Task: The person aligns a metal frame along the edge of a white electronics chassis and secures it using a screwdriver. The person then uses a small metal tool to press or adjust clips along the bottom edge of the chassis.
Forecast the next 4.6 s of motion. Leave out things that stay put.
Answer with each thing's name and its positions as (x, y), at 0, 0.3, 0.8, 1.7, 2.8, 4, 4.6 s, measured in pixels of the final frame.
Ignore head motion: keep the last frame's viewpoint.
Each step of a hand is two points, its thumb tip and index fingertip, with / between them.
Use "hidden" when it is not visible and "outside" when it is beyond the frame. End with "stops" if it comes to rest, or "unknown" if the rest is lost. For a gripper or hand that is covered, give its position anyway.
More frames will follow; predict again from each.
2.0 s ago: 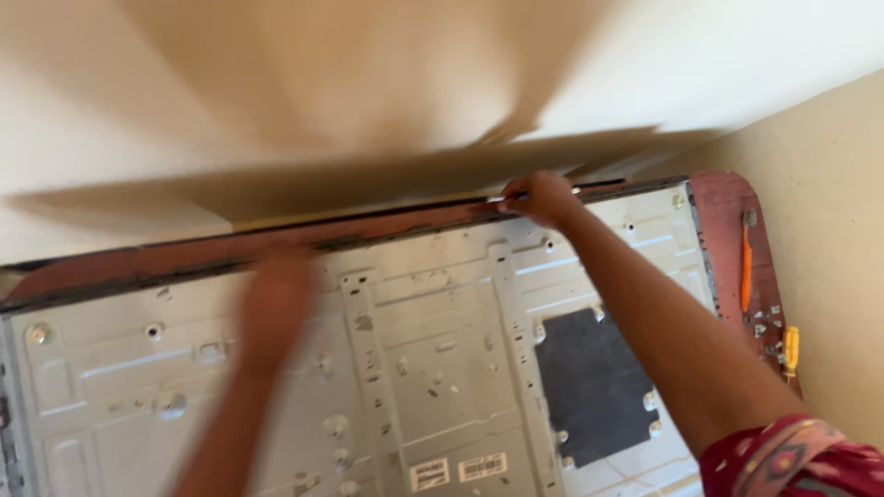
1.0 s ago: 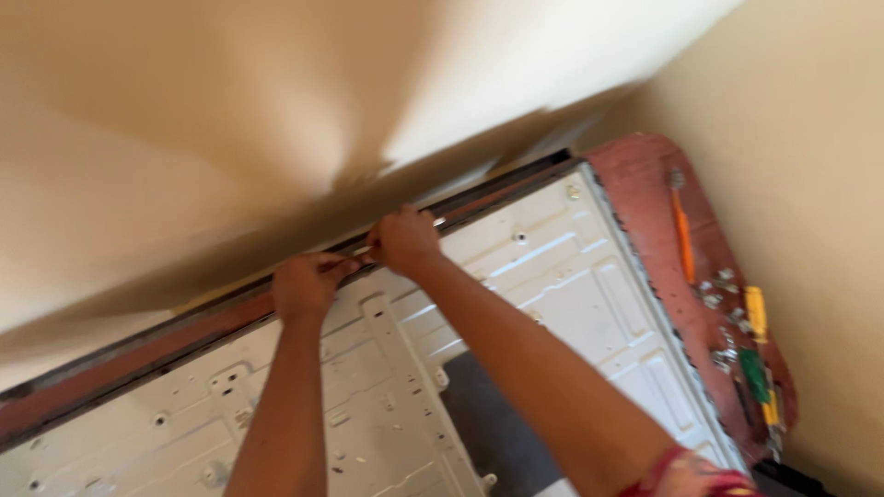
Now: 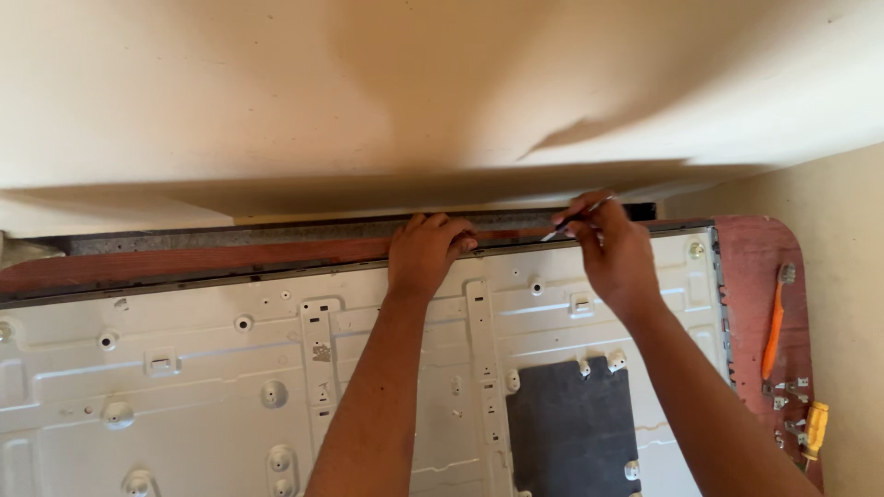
small metal pry tool: (575, 218) (558, 225) (583, 231) hidden hidden (616, 231) (672, 258)
left hand: (477, 244)/(467, 234) (477, 243)/(467, 233) (475, 246)/(465, 235) (474, 245)/(463, 232) (478, 246)/(466, 239) (465, 248)/(450, 235) (464, 255)/(449, 244)
right hand: (578, 218)/(577, 208) (560, 227)/(560, 218) (577, 234)/(582, 227) (568, 266)/(562, 247) (663, 226)/(643, 211) (631, 231)/(627, 235) (623, 255)/(627, 241)

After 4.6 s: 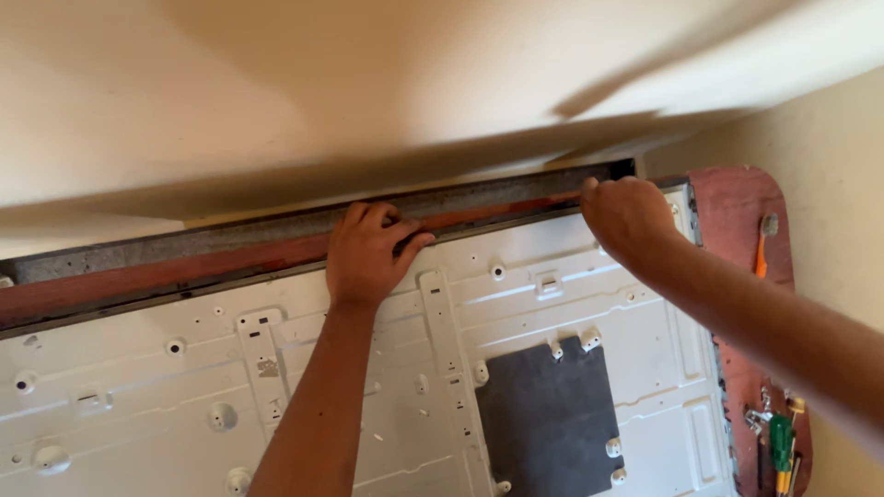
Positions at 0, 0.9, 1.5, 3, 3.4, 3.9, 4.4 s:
small metal pry tool: (655, 217) (750, 254) (679, 202) hidden (719, 343) (691, 417) (668, 370)
left hand: (430, 238)/(414, 227) (407, 234)/(389, 210) (359, 228)/(349, 213) (369, 226)/(356, 213) (389, 271)/(373, 234) (529, 452)/(553, 409) (590, 387)/(654, 334)
right hand: (603, 220)/(605, 204) (750, 260)/(738, 246) (701, 220)/(682, 199) (660, 215)/(653, 212) (714, 342)/(712, 330) (687, 415)/(688, 405) (674, 379)/(670, 367)

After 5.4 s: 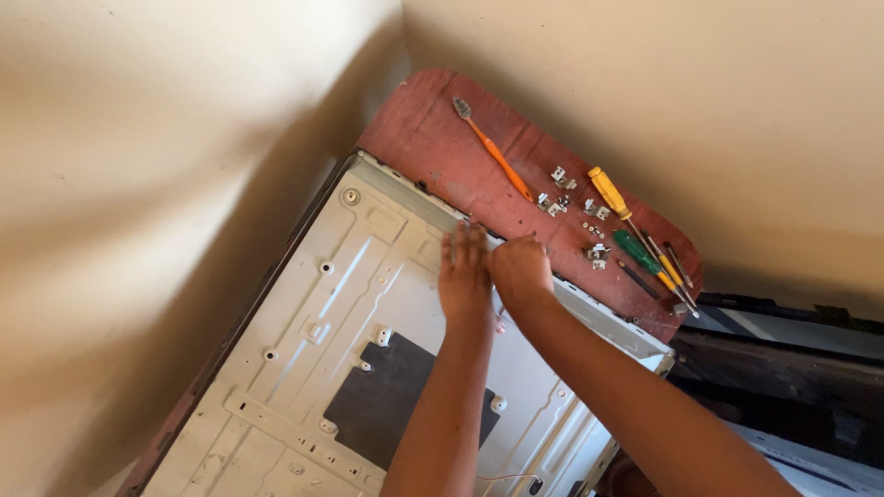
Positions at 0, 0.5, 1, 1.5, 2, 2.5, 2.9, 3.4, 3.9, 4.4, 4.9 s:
small metal pry tool: hidden hidden (595, 248) (588, 284) (621, 297) (656, 311) (686, 323) (669, 350) hidden hidden hidden
left hand: (494, 318)/(479, 230) (507, 328)/(461, 240) (497, 317)/(465, 227) (499, 345)/(506, 255) (498, 346)/(507, 256) (503, 338)/(511, 253) (501, 343)/(506, 256) (495, 345)/(501, 256) (492, 343)/(498, 254) (500, 340)/(505, 256) (500, 321)/(509, 250)
right hand: (515, 262)/(519, 256) (553, 242)/(550, 240) (600, 256)/(589, 242) (602, 293)/(589, 283) (581, 292)/(580, 290) (582, 269)/(579, 262) (691, 326)/(676, 310) (680, 355)/(665, 341) (669, 354)/(662, 348) (658, 347)/(661, 344) (663, 343)/(664, 345)

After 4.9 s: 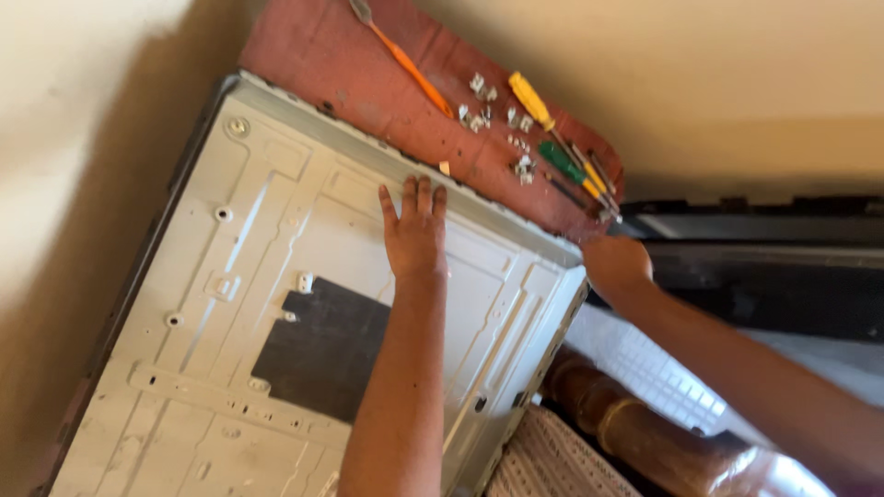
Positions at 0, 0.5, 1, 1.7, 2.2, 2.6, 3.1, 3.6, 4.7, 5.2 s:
small metal pry tool: hidden (601, 251) hidden hidden (602, 254) (577, 249) (576, 248) (577, 251) hidden hidden
left hand: (436, 256)/(437, 180) (434, 273)/(434, 184) (431, 275)/(430, 185) (541, 342)/(522, 261) (537, 339)/(522, 261) (537, 341)/(522, 263) (539, 343)/(523, 264) (540, 343)/(523, 263) (541, 339)/(525, 260) (546, 336)/(532, 258)
right hand: (592, 256)/(593, 259) (591, 250)/(584, 252) (604, 266)/(604, 267) (604, 272)/(611, 275) (605, 258)/(605, 250) (587, 258)/(584, 251) (589, 256)/(586, 249) (589, 257)/(587, 251) (582, 257)/(582, 258) (586, 243)/(585, 242)

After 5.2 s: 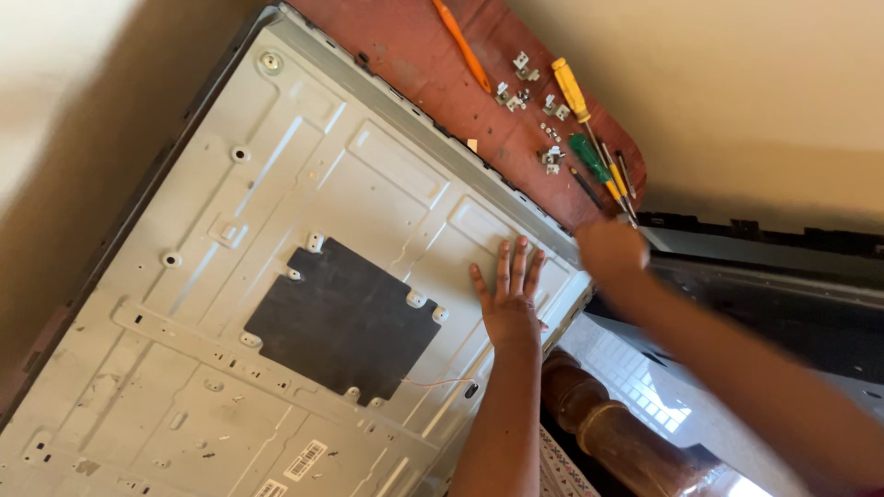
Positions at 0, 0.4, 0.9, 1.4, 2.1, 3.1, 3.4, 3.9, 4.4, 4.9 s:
small metal pry tool: hidden (590, 241) (598, 277) (618, 264) (596, 259) (601, 263) (601, 264) (604, 261) stops
left hand: (542, 331)/(541, 251) (537, 327)/(536, 247) (533, 331)/(529, 251) (531, 329)/(527, 250) (530, 333)/(525, 253) (533, 334)/(526, 254) (532, 333)/(527, 254) (532, 331)/(528, 251) (537, 325)/(535, 246) (531, 311)/(540, 243)
right hand: (596, 244)/(594, 243) (594, 242)/(591, 240) (608, 294)/(603, 277) (630, 277)/(621, 257) (605, 265)/(604, 261) (604, 265)/(602, 261) (604, 265)/(602, 261) (595, 271)/(591, 271) (595, 245)/(595, 246) (618, 259)/(615, 255)

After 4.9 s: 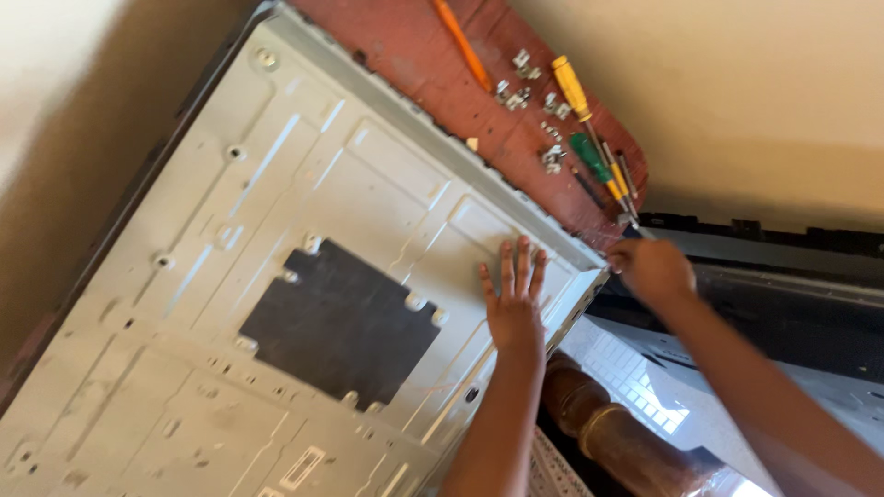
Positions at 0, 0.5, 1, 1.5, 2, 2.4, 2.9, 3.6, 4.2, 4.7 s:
small metal pry tool: (608, 257) (605, 262) (603, 268) (600, 275) (582, 277) (580, 275) (573, 275) (600, 250) (623, 229) (642, 197)
left hand: (531, 313)/(540, 244) (553, 297)/(548, 251) (547, 326)/(550, 257) (541, 333)/(547, 256) (543, 335)/(547, 257) (543, 337)/(549, 257) (544, 336)/(549, 258) (544, 345)/(525, 266) (479, 407)/(416, 342) (485, 380)/(423, 324)
right hand: (617, 260)/(614, 255) (608, 289)/(603, 287) (603, 298)/(590, 291) (605, 281)/(597, 269) (594, 284)/(585, 276) (591, 283)/(581, 274) (595, 293)/(577, 278) (590, 278)/(589, 279) (630, 232)/(636, 232) (644, 215)/(661, 200)

